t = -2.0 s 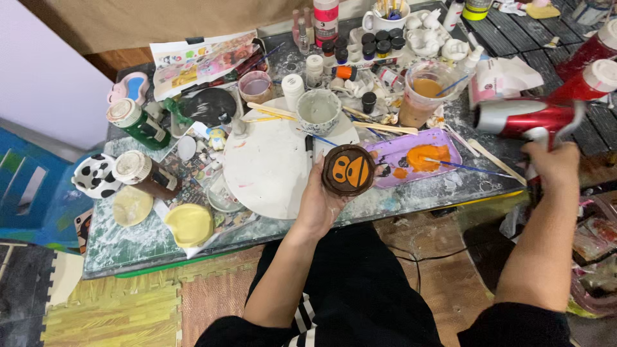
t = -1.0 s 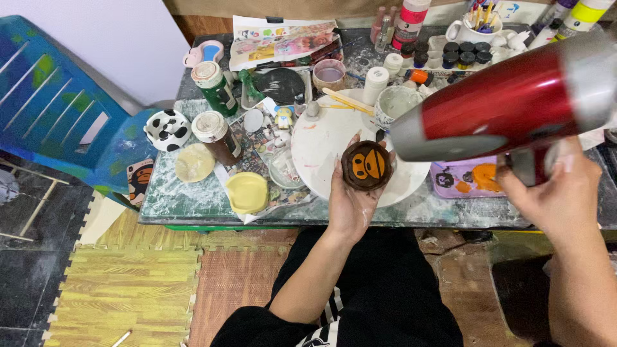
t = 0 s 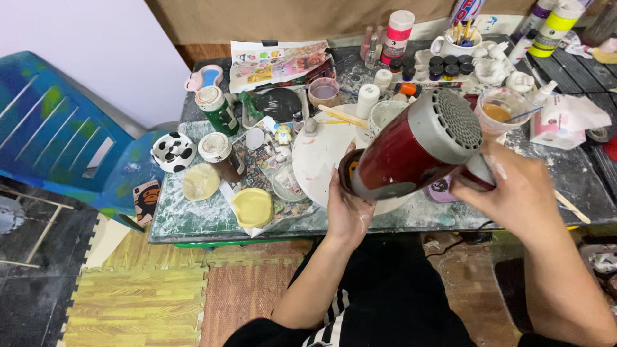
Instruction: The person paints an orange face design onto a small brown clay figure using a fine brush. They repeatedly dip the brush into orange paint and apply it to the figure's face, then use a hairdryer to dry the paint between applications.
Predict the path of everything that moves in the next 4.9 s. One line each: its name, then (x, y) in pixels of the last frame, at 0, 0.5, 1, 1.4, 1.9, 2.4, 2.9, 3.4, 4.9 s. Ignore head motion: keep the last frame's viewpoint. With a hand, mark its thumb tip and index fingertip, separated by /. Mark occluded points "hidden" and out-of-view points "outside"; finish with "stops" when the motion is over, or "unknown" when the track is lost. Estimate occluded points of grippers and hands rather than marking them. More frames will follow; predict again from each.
round brown clay figure with orange monkey face: (351, 172) (353, 178) (360, 174) (366, 177) (368, 176) (363, 183) (384, 184) (372, 170) (372, 169)
red and silver hairdryer: (422, 147) (420, 150) (446, 145) (440, 150) (444, 163) (433, 167) (587, 139) (609, 178) (566, 152)
fine blue paintbrush with orange tip: (518, 192) (518, 192) (518, 192) (518, 192) (518, 192) (518, 192) (518, 192) (518, 192) (573, 177)
left hand: (333, 167)/(353, 146) (335, 167)/(354, 143) (334, 169)/(355, 146) (340, 170)/(363, 148) (347, 171)/(372, 153) (352, 173)/(375, 154) (356, 168)/(386, 151) (345, 156)/(373, 142) (344, 151)/(376, 137)
right hand: (450, 183)/(473, 141) (452, 183)/(475, 144) (470, 179)/(503, 161) (468, 183)/(506, 167) (471, 194)/(507, 169) (465, 197)/(501, 163) (561, 202)/(590, 188) (579, 212)/(600, 212) (576, 212)/(587, 203)

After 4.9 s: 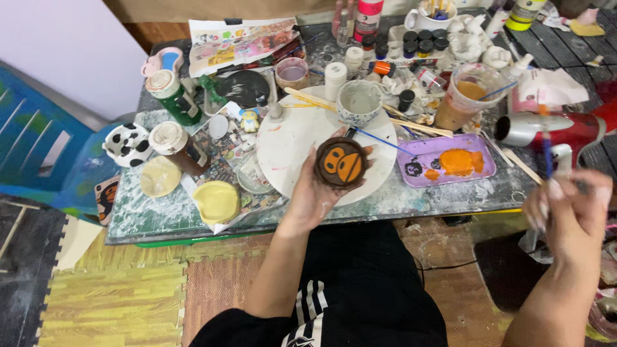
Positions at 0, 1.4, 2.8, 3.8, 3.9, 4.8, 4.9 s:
round brown clay figure with orange monkey face: (341, 163) (332, 179) stops
fine blue paintbrush with orange tip: (548, 159) (407, 232) (445, 245) (424, 239) (422, 238) (415, 242) (418, 246)
left hand: (310, 145)/(345, 128) (297, 173)/(328, 140) (294, 170)/(330, 139) (294, 175)/(328, 142) stops
right hand: (550, 195)/(561, 185) (402, 232)/(415, 228) (449, 238)/(463, 240) (420, 232)/(415, 234) (418, 232)/(418, 234) (406, 236)/(399, 235) (407, 233)/(404, 238)

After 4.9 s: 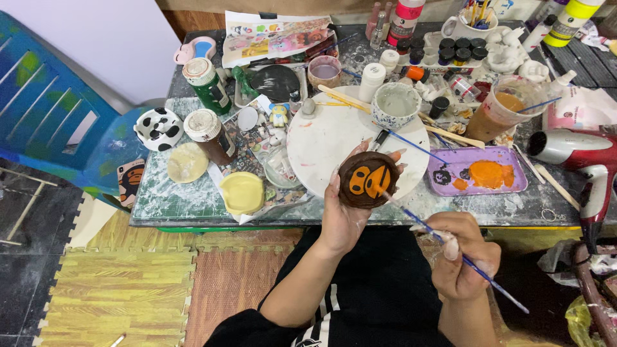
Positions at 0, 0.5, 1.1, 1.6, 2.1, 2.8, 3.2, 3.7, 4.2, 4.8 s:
round brown clay figure with orange monkey face: (367, 180) (366, 180) (365, 179) (365, 178) (369, 181) (375, 190) (375, 190) (379, 191) (380, 185) (351, 159)
fine blue paintbrush with orange tip: (454, 251) (448, 245) (445, 242) (446, 250) (501, 229) (488, 224) (489, 233) (516, 223) (535, 223) (535, 196)
left hand: (333, 170)/(365, 140) (330, 171)/(363, 141) (329, 169)/(364, 138) (328, 169)/(362, 138) (334, 161)/(374, 141) (348, 170)/(381, 162) (348, 171)/(380, 161) (352, 170)/(389, 163) (349, 166)/(387, 153) (320, 146)/(353, 128)
right hand: (445, 237)/(437, 242) (443, 235)/(434, 238) (444, 239)/(448, 240) (440, 244)/(447, 244) (523, 232)/(507, 231) (476, 214)/(472, 213) (472, 220)/(470, 219) (558, 226)/(544, 228) (565, 227)/(550, 228) (536, 195)/(541, 200)

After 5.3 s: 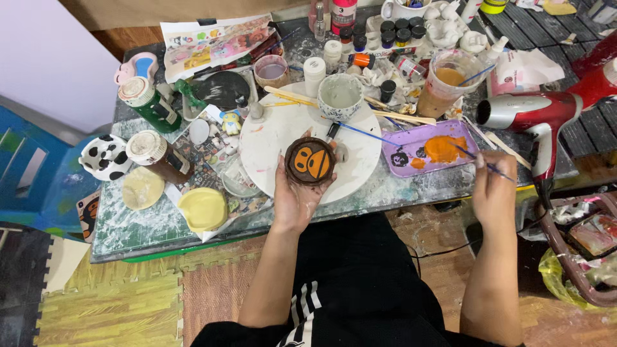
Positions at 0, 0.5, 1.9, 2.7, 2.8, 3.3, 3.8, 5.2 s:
round brown clay figure with orange monkey face: (309, 161) (310, 163) (315, 161) (316, 161) (315, 161) (315, 161) (316, 162) (349, 179)
fine blue paintbrush with orange tip: (484, 164) (481, 165) (484, 169) (458, 165) (462, 167) (476, 162) (484, 160) (420, 239)
left hand: (278, 153)/(309, 133) (280, 154)/(311, 134) (284, 152)/(315, 132) (285, 151)/(317, 131) (285, 151)/(315, 131) (285, 152)/(316, 132) (286, 152)/(317, 132) (318, 171)/(351, 147)
right hand: (478, 161)/(479, 164) (476, 161)/(479, 161) (483, 168)/(485, 170) (454, 162)/(457, 163) (459, 163)/(461, 165) (473, 160)/(476, 164) (496, 153)/(492, 157) (415, 235)/(429, 235)

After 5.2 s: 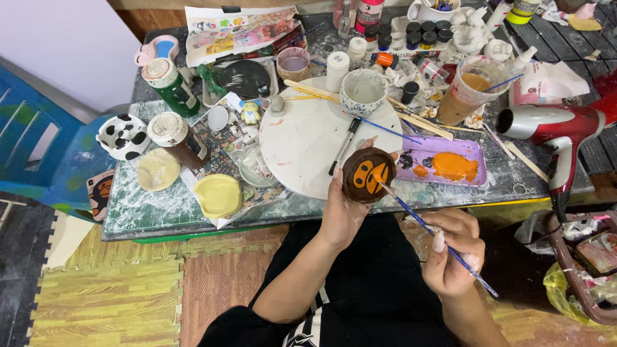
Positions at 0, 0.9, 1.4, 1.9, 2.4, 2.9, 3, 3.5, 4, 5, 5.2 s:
fine blue paintbrush with orange tip: (438, 239) (440, 241) (480, 231) (473, 213) (465, 212) (463, 218) (459, 215) (459, 221) (474, 229) (501, 245) (548, 182)
right hand: (432, 235)/(447, 235) (436, 236)/(451, 236) (489, 229)/(498, 231) (485, 204)/(489, 205) (467, 201)/(482, 201) (466, 204)/(476, 201) (461, 206)/(471, 199) (462, 207)/(469, 208) (487, 215)/(499, 218) (519, 235)/(510, 220) (553, 179)/(556, 184)

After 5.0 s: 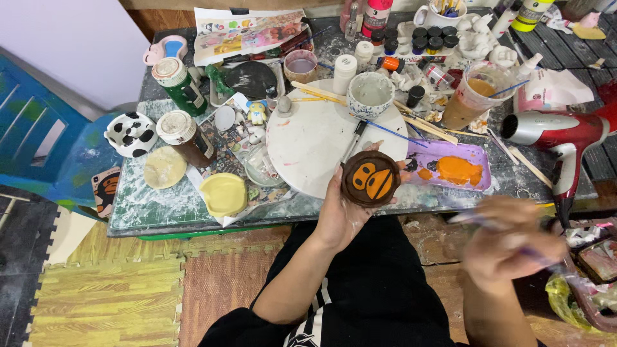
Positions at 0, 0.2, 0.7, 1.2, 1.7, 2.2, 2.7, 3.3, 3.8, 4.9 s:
round brown clay figure with orange monkey face: (370, 178) (372, 179) (389, 177) (393, 174) (384, 168) (361, 166) (349, 177) (350, 166) (354, 165) (347, 176)
red and silver hairdryer: (558, 131) (558, 131) (558, 131) (558, 131) (581, 128) (535, 114) (408, 127) (423, 142) (435, 143) (420, 142)
fine blue paintbrush with orange tip: (511, 243) (554, 185) (488, 178) (481, 183) (481, 183) (481, 183) hidden hidden hidden hidden
left hand: (336, 162)/(377, 145) (340, 158)/(383, 149) (365, 156)/(402, 161) (372, 153)/(404, 159) (356, 152)/(392, 140) (330, 158)/(363, 139) (329, 164)/(357, 147) (332, 165)/(357, 145) (331, 164)/(357, 144) (336, 164)/(364, 147)
right hand: (524, 238)/(515, 223) (557, 183)/(560, 189) (482, 184)/(489, 185) (545, 175)/(566, 173) (565, 162)/(572, 169) (532, 171)/(563, 164) (451, 170)/(484, 134) (464, 169)/(494, 147) (474, 171)/(508, 147) (467, 170)/(498, 140)

